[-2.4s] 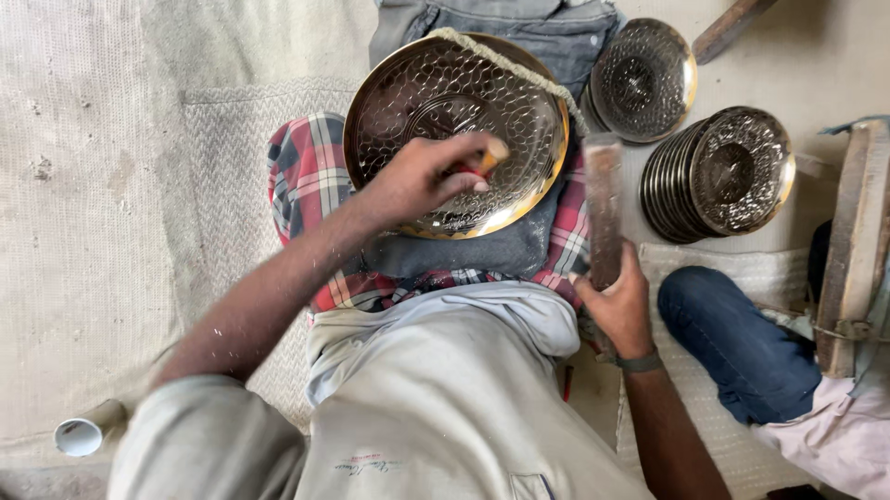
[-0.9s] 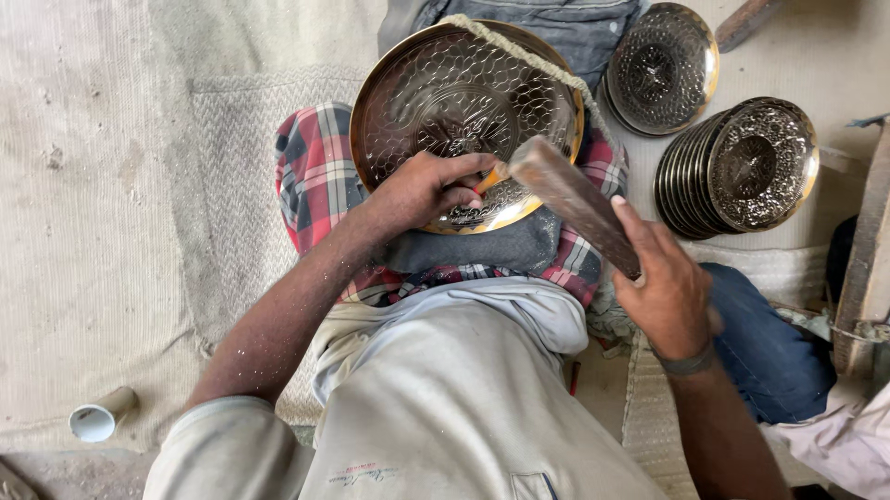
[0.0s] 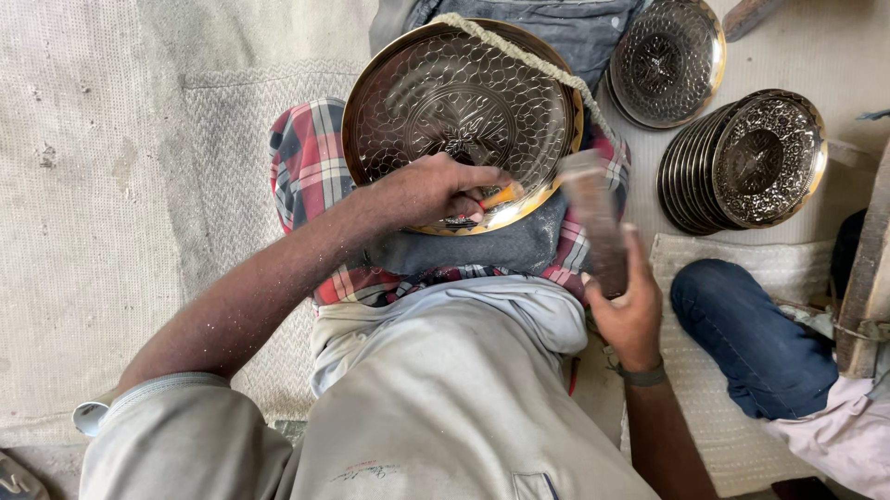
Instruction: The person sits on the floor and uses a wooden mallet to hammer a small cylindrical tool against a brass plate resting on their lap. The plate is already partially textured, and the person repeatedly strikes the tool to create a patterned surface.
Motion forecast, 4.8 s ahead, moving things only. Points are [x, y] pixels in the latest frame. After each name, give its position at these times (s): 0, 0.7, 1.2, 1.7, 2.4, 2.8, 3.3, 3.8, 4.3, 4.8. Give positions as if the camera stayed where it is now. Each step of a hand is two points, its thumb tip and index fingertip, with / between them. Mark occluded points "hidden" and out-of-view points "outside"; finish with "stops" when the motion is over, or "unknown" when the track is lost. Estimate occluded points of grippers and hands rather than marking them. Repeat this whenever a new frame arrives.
wooden mallet stick: [597, 226] [608, 237] [609, 239] [624, 213] [498, 91] [456, 130] [483, 145] [462, 141] [458, 155] [410, 146]
small orange-handled chisel: [498, 197] [496, 204] [495, 205] [467, 171] [380, 187] [379, 187] [386, 192] [382, 185] [386, 191] [379, 193]
left hand: [480, 209]/[509, 181] [478, 210]/[511, 183] [475, 212]/[509, 188] [464, 197]/[471, 162] [402, 203]/[371, 176] [399, 202]/[371, 175] [406, 204]/[376, 179] [405, 202]/[376, 177] [405, 202]/[381, 180] [404, 203]/[372, 183]
right hand: [587, 280]/[632, 227] [593, 298]/[616, 237] [595, 292]/[631, 239] [591, 265]/[635, 214] [527, 164]/[490, 85] [549, 167]/[487, 114] [544, 156]/[483, 112] [543, 159]/[477, 126] [547, 175]/[487, 130] [509, 167]/[457, 121]

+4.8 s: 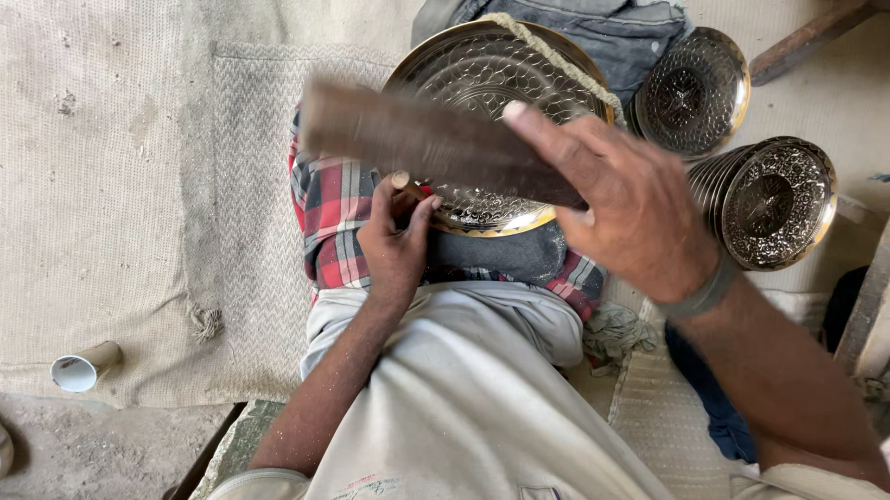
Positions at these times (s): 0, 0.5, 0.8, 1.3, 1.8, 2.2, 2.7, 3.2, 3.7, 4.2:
wooden mallet stick: [459, 146] [637, 209] [605, 214] [663, 157] [654, 166] [601, 192] [669, 175] [640, 231] stops
small orange-handled chisel: [409, 187] [495, 154] [501, 156] [506, 152] [503, 153] [500, 159] [504, 157] [530, 175] [537, 178] [536, 181]
left hand: [433, 201]/[403, 177] [493, 186]/[497, 134] [497, 183]/[509, 136] [501, 179]/[509, 132] [497, 180]/[511, 132] [497, 185]/[513, 137] [497, 184]/[513, 137] [513, 195]/[546, 153] [517, 196]/[547, 157] [518, 197]/[554, 162]
right hand: [555, 179]/[514, 127] [611, 266]/[642, 232] [608, 268]/[646, 223] [637, 222]/[685, 168] [647, 245]/[670, 186] [642, 237]/[663, 195] [656, 256]/[669, 207] [624, 287]/[669, 249] [647, 276]/[689, 229] [641, 284]/[673, 243]

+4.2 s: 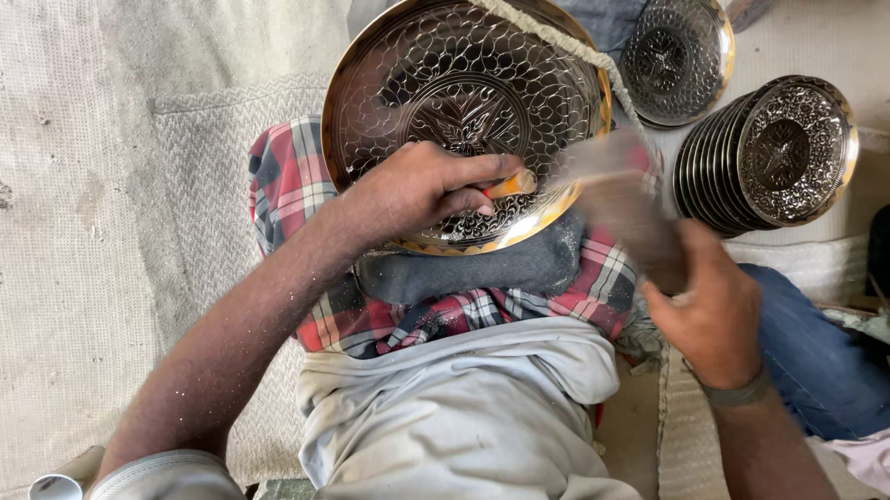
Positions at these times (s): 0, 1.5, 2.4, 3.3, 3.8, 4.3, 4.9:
wooden mallet stick: [633, 215] [649, 236] [674, 231] [617, 235] [638, 235] [687, 94] [449, 144]
small orange-handled chisel: [509, 186] [517, 198] [512, 195] [514, 201] [508, 199] [386, 219] [377, 212]
left hand: [493, 207]/[524, 162] [493, 213]/[534, 177] [499, 216]/[529, 176] [488, 212]/[527, 185] [487, 210]/[530, 180] [415, 224]/[381, 205] [408, 221]/[368, 200]
right hand: [645, 276]/[673, 228] [633, 290]/[675, 248] [634, 278]/[678, 236] [635, 283]/[669, 235] [619, 293]/[651, 244] [572, 208]/[614, 150] [566, 187]/[475, 99]

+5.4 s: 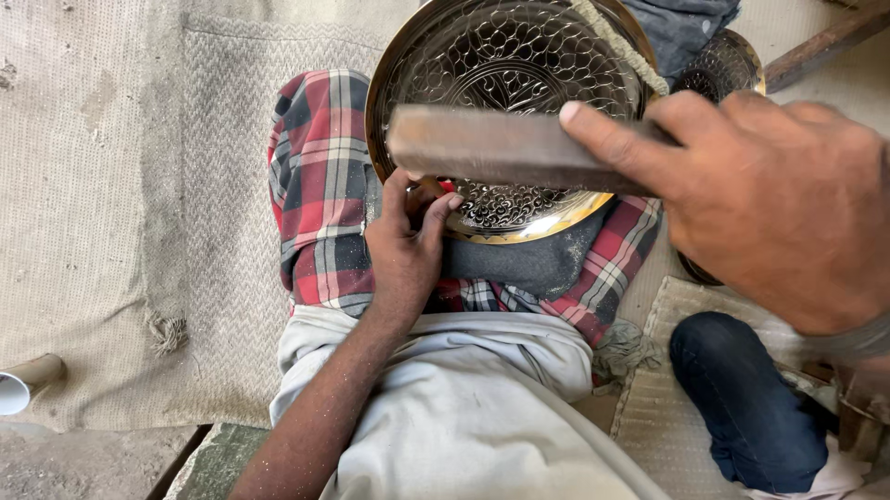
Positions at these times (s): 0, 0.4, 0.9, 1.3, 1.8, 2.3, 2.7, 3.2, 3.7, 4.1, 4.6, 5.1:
wooden mallet stick: [542, 150] [542, 158] [541, 154] [549, 71] [665, 89] [737, 109] [651, 142] [684, 152] [610, 187] [640, 185] [602, 203] [610, 186]
small orange-handled chisel: [426, 187] [432, 190] [428, 183] [429, 178] [376, 155] [439, 147] [495, 156] [494, 158] [495, 161] [496, 165] [496, 166] [489, 155]
left hand: [450, 198]/[422, 166] [456, 197]/[430, 171] [452, 195]/[430, 163] [447, 200]/[423, 166] [415, 166]/[388, 145] [457, 176]/[436, 129] [489, 183]/[501, 132] [486, 190]/[497, 136] [488, 192]/[502, 139] [486, 189]/[504, 137] [488, 195]/[503, 143] [488, 180]/[498, 130]
right hand: [656, 206]/[594, 107] [661, 212]/[588, 114] [670, 199]/[589, 117] [639, 187]/[619, 56] [646, 182]/[708, 103] [641, 176]/[704, 150] [635, 237]/[727, 161] [642, 260]/[677, 186] [636, 262]/[667, 185] [633, 263]/[678, 189] [635, 272]/[656, 201] [625, 261]/[655, 186]

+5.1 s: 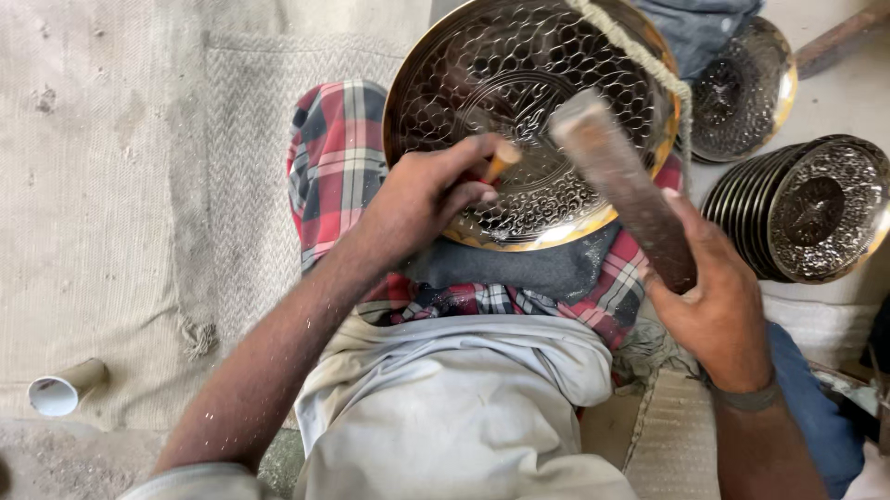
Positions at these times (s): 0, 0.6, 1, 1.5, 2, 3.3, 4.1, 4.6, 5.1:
wooden mallet stick: [629, 192] [599, 189] [617, 189] [605, 199] [597, 201] [643, 143] [617, 163] [664, 136] [772, 139]
small orange-handled chisel: [498, 164] [492, 173] [497, 171] [495, 174] [496, 177] [485, 170] [486, 172] [486, 170] [459, 182]
left hand: [497, 189]/[507, 137] [490, 202]/[495, 152] [493, 202]/[500, 150] [491, 205]/[497, 154] [489, 208]/[500, 156] [487, 203]/[480, 150] [485, 208]/[482, 152] [484, 200]/[483, 146] [478, 204]/[454, 159]
right hand: [644, 270]/[677, 192] [645, 252]/[684, 174] [639, 268]/[670, 181] [651, 274]/[668, 188] [652, 283]/[669, 206] [670, 248]/[691, 161] [672, 248]/[657, 173] [681, 234]/[719, 148] [635, 211]/[725, 146]

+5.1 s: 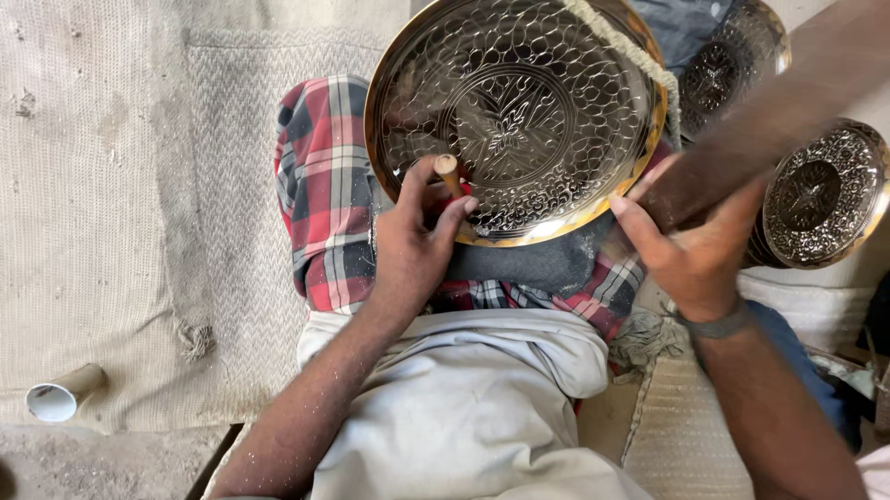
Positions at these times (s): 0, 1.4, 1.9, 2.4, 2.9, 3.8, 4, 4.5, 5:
wooden mallet stick: [765, 122] [593, 148] [734, 150] [694, 203] [690, 168] [726, 165] [728, 157] [644, 212] [749, 216]
small orange-handled chisel: [451, 176] [464, 172] [451, 147] [533, 170] [531, 169] [533, 172] [535, 172] [540, 183] [543, 185]
left hand: [470, 198]/[444, 153] [474, 203]/[457, 154] [471, 175]/[445, 127] [525, 203]/[534, 144] [525, 200]/[538, 139] [526, 205]/[540, 144] [525, 205]/[540, 146] [529, 209]/[553, 157] [524, 214]/[551, 161]
right hand: [628, 200]/[716, 131] [700, 226]/[646, 151] [667, 255]/[725, 191] [669, 272]/[699, 248] [715, 260]/[738, 198] [720, 268]/[755, 196] [728, 265]/[747, 206] [682, 287]/[710, 234] [651, 280]/[701, 233]

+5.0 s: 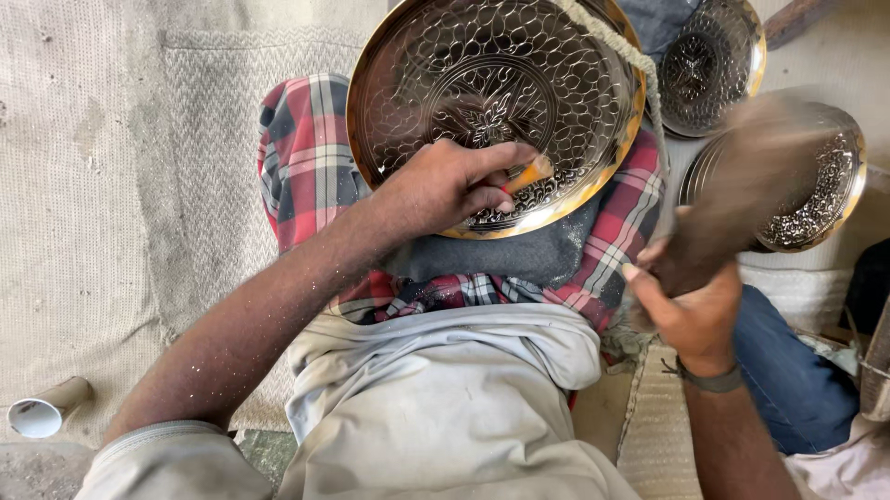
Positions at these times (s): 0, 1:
wooden mallet stick: [726, 197] [697, 199]

